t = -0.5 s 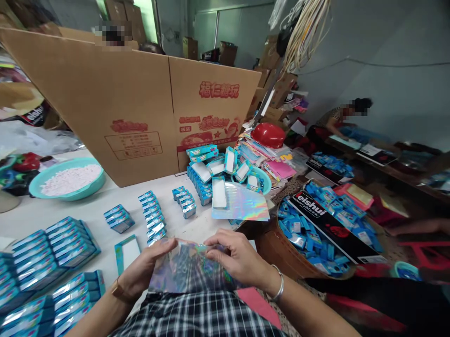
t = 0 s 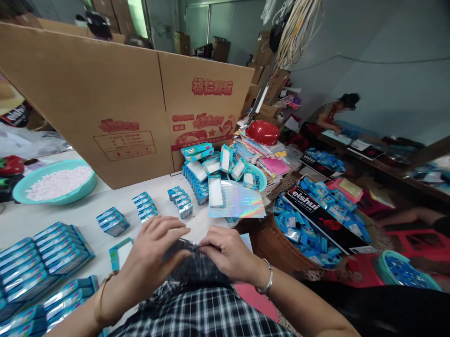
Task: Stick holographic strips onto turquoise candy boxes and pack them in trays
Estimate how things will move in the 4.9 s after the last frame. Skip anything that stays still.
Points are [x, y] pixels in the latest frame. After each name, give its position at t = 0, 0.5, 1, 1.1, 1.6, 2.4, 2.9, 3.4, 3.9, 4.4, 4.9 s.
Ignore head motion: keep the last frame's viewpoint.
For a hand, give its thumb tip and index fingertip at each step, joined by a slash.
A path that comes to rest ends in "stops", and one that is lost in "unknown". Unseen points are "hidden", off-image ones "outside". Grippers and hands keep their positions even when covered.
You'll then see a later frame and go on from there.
holographic pouch filled with candy boxes: [191, 264] [192, 267] [193, 267] [192, 266] [190, 262] [193, 247] [197, 243] [187, 244] [181, 224] [169, 231] [171, 225]
left hand: [186, 249]/[190, 235] [190, 245]/[187, 256] [198, 252]/[200, 257] [198, 252]/[199, 257] [192, 250]/[197, 249] [194, 236]/[195, 245] [199, 230]/[195, 242] [202, 227]/[201, 234] [169, 212]/[171, 213] [160, 216]/[165, 213] [159, 211]/[164, 207]
right hand: [201, 249]/[199, 252] [206, 254]/[206, 249] [201, 255]/[203, 249] [201, 255]/[203, 251] [198, 249]/[200, 252] [203, 240]/[207, 239] [211, 230]/[214, 232] [206, 229]/[207, 226] [203, 218]/[198, 203] [167, 216]/[165, 217] [166, 210]/[167, 216]

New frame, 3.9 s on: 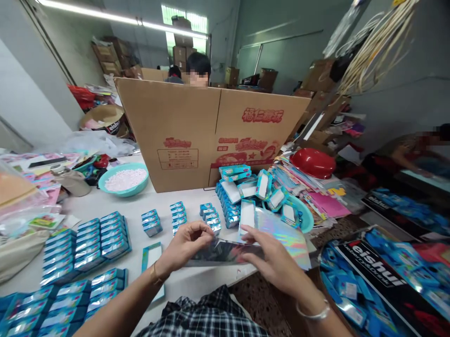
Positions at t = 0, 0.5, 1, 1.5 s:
holographic pouch filled with candy boxes: [221, 252] [210, 256] [213, 251] [215, 254]
left hand: [213, 236]/[213, 236] [204, 238]/[208, 235] [204, 233]/[208, 228] [208, 230]/[213, 228]
right hand: [244, 253]/[240, 233] [210, 239]/[208, 239] [211, 233]/[210, 239] [214, 230]/[213, 236]

